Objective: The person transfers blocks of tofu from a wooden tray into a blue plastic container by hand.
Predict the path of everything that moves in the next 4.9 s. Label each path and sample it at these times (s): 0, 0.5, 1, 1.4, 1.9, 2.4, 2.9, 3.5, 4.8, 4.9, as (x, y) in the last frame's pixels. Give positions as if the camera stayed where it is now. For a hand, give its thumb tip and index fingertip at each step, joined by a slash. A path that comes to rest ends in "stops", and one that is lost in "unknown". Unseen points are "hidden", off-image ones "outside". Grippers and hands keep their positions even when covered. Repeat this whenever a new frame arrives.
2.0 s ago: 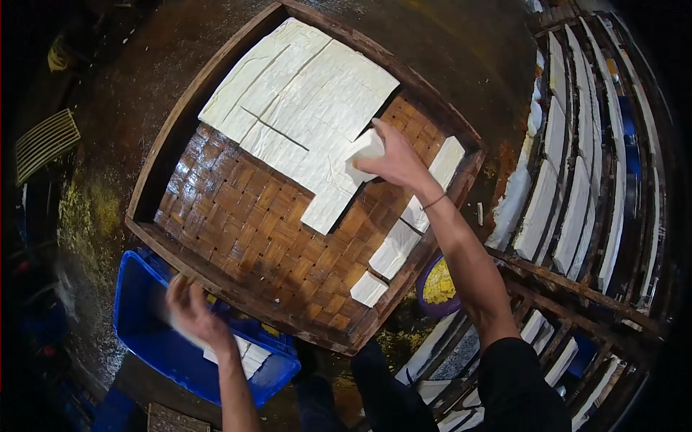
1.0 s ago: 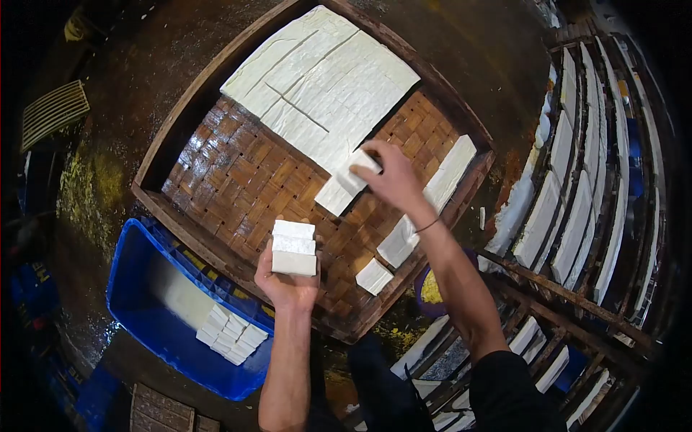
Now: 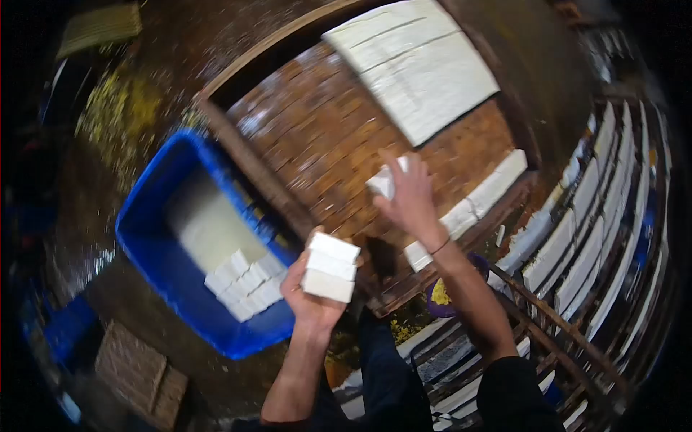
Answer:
stack of white tofu blocks: (331, 267) (224, 324) (218, 281) (238, 245) hidden hidden hidden hidden hidden hidden
stack of white tofu blocks: (387, 180) (227, 278) hidden hidden hidden hidden hidden hidden hidden hidden
stack of white tofu blocks: hidden hidden hidden hidden hidden (484, 84) (490, 82) (478, 90) (356, 153) (349, 158)
stack of white tofu blocks: hidden hidden hidden hidden hidden hidden hidden hidden (442, 114) (423, 122)
left hand: (297, 258)/(318, 230) (204, 326)/(212, 301) (200, 279)/(210, 261) (225, 246)/(219, 238) (251, 248)/(249, 230) (280, 243)/(275, 231) (237, 257)/(231, 250) (214, 241)/(206, 234) (330, 156)/(345, 138) (319, 161)/(341, 141)
right hand: (381, 195)/(392, 155) (224, 279)/(229, 260) (218, 263)/(223, 235) (230, 249)/(232, 235) (233, 250)/(233, 241) (483, 91)/(491, 97) (485, 75)/(498, 78) (470, 91)/(477, 81) (436, 110)/(445, 98) (424, 120)/(438, 105)

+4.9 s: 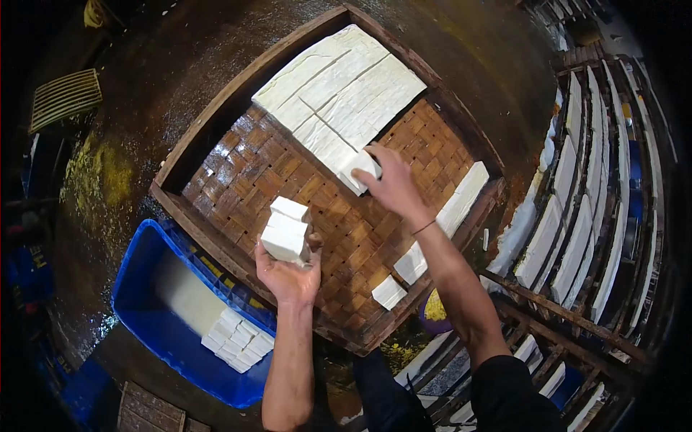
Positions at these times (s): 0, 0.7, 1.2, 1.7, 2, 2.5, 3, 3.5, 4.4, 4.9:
stack of white tofu blocks: (287, 231) (210, 371) (203, 372) (199, 345) hidden hidden hidden hidden hidden hidden
stack of white tofu blocks: (360, 171) (183, 335) (188, 344) hidden hidden hidden hidden hidden hidden hidden
stack of white tofu blocks: hidden hidden hidden hidden hidden (407, 87) (410, 80) (394, 96) (318, 191) (264, 237)
stack of white tofu blocks: hidden hidden hidden hidden hidden hidden hidden hidden (359, 125) (337, 150)
left hand: (260, 240)/(276, 216) (197, 374)/(198, 352) (193, 373)/(196, 357) (184, 359)/(199, 347) (190, 319)/(186, 314) (211, 320)/(201, 309) (213, 318)/(204, 307) (214, 321)/(208, 311) (287, 178)/(307, 162) (234, 235)/(254, 212)
right hand: (360, 169)/(374, 148) (179, 339)/(177, 324) (177, 347)/(187, 327) (190, 332)/(194, 315) (191, 325)/(190, 302) (407, 101)/(417, 103) (401, 75)/(417, 75) (380, 98)/(392, 88) (344, 135)/(362, 104) (336, 149)/(347, 131)

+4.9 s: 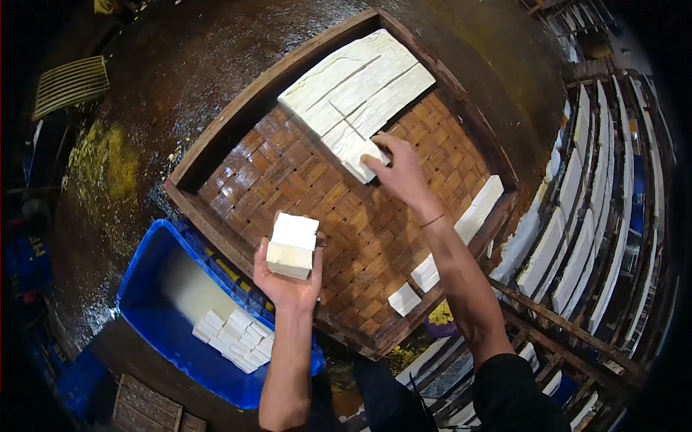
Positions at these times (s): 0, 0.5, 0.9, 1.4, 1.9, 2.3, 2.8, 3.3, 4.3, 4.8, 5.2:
stack of white tofu blocks: (292, 245) (240, 354) (216, 367) (202, 328) (223, 305) hidden hidden hidden hidden hidden hidden
stack of white tofu blocks: (368, 159) (252, 278) (213, 318) hidden hidden hidden hidden hidden hidden hidden hidden
stack of white tofu blocks: hidden hidden hidden hidden hidden (406, 81) (417, 78) (400, 89) (167, 314) (229, 303) hidden
left hand: (261, 243)/(282, 219) (216, 353)/(223, 327) (204, 371)/(204, 352) (179, 330)/(205, 313) (208, 296)/(205, 287) (242, 301)/(230, 289) (243, 290)/(234, 282) (242, 292)/(236, 285) (221, 301)/(209, 293) (236, 305)/(225, 294) (259, 289)/(252, 274)
right hand: (367, 159)/(377, 141) (243, 280)/(239, 255) (207, 319)/(210, 300) (202, 336)/(200, 318) (208, 312)/(207, 287) (394, 121)/(407, 120) (413, 71)/(432, 75) (396, 86)/(405, 78) (194, 300)/(187, 274) (237, 298)/(240, 287) (195, 210)/(199, 188)

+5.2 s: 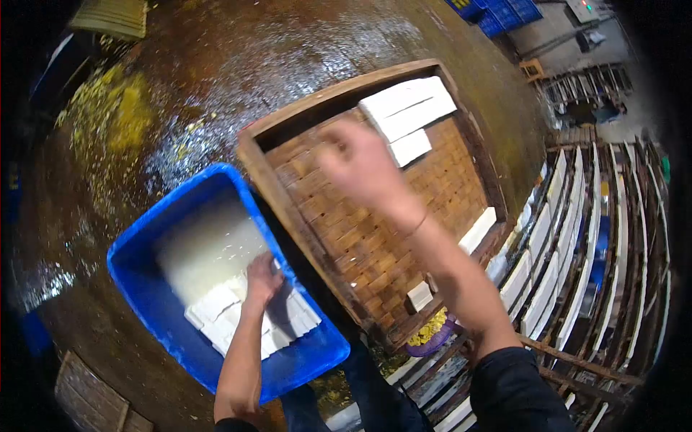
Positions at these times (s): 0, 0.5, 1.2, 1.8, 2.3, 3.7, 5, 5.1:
stack of white tofu blocks: (444, 104) (448, 102) (445, 104) (445, 110) (428, 141) (260, 306) (162, 301) (174, 285)
stack of white tofu blocks: (417, 144) (417, 144) (417, 144) (417, 144) (416, 144) (341, 166) hidden hidden
left hand: (282, 273)/(276, 257) (271, 266)/(273, 258) (273, 269)/(261, 257) (397, 127)/(389, 123) (365, 147)/(379, 139) (247, 305)/(256, 276) (173, 296)/(172, 287) (190, 278)/(184, 269)
right hand: (328, 153)/(328, 137) (444, 99)/(450, 107) (437, 101)/(441, 98) (429, 119)/(425, 111) (415, 141)/(430, 132) (326, 170)/(321, 154) (189, 289)/(201, 267) (193, 288)/(200, 267)

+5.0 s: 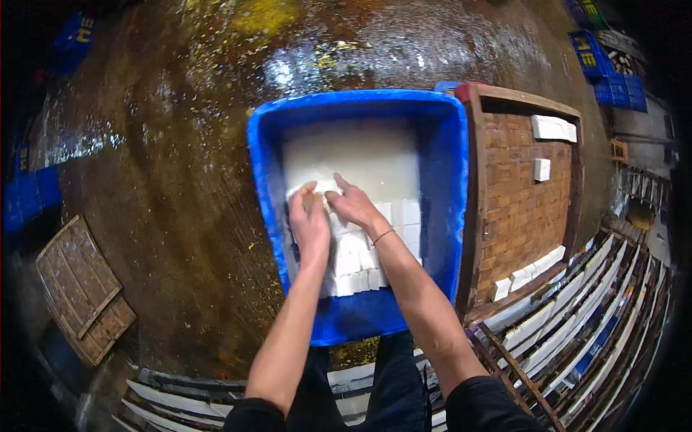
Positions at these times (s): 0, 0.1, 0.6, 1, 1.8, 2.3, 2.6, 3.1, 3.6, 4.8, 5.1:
stack of white tofu blocks: (321, 194) (347, 183) hidden hidden hidden hidden hidden hidden hidden hidden hidden
stack of white tofu blocks: (569, 132) (569, 132) (569, 132) (571, 131) (568, 129) (559, 128) (559, 128) (572, 143) (553, 125) (373, 190) hidden
left hand: (320, 195)/(317, 184) (341, 184)/(335, 171) (350, 201)/(347, 184) (357, 201)/(354, 184) (350, 202)/(344, 181) (355, 201)/(349, 182) (359, 201)/(354, 180) (360, 203)/(356, 182) (361, 201)/(355, 180) (361, 186)/(354, 170) (394, 198)/(382, 180)
right hand: (327, 194)/(339, 178) (347, 195)/(352, 177) (574, 148)/(573, 151) (571, 126)/(576, 135) (571, 127)/(565, 125) (564, 128)/(563, 121) (559, 129)/(566, 117) (570, 143)/(575, 134) (556, 126)/(555, 116) (381, 189)/(390, 170) (543, 164)/(550, 155)

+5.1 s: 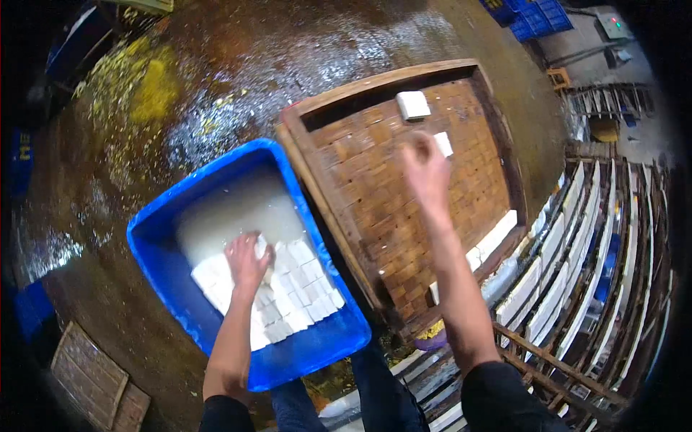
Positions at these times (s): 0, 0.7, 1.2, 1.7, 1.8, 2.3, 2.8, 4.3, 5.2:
small stack of white tofu: (441, 145) (411, 99) (271, 236) (263, 235) hidden hidden hidden hidden hidden
white tofu block: (508, 220) (508, 220) (508, 220) (508, 220) (508, 220) (507, 221) (505, 203) hidden hidden
left hand: (271, 248)/(257, 235) (275, 242)/(263, 228) (267, 241)/(256, 228) (271, 238)/(262, 224) (286, 235)/(277, 221) (289, 227)/(281, 216) (281, 223)/(267, 212) (280, 240)/(264, 223) (405, 241)/(393, 220)
right hand: (403, 153)/(415, 136) (405, 97)/(422, 87) (273, 231)/(266, 208) (265, 243)/(267, 224) (296, 243)/(294, 216) (509, 222)/(516, 212) (502, 209)/(500, 194) (505, 229)/(509, 219) (496, 249)/(504, 233)

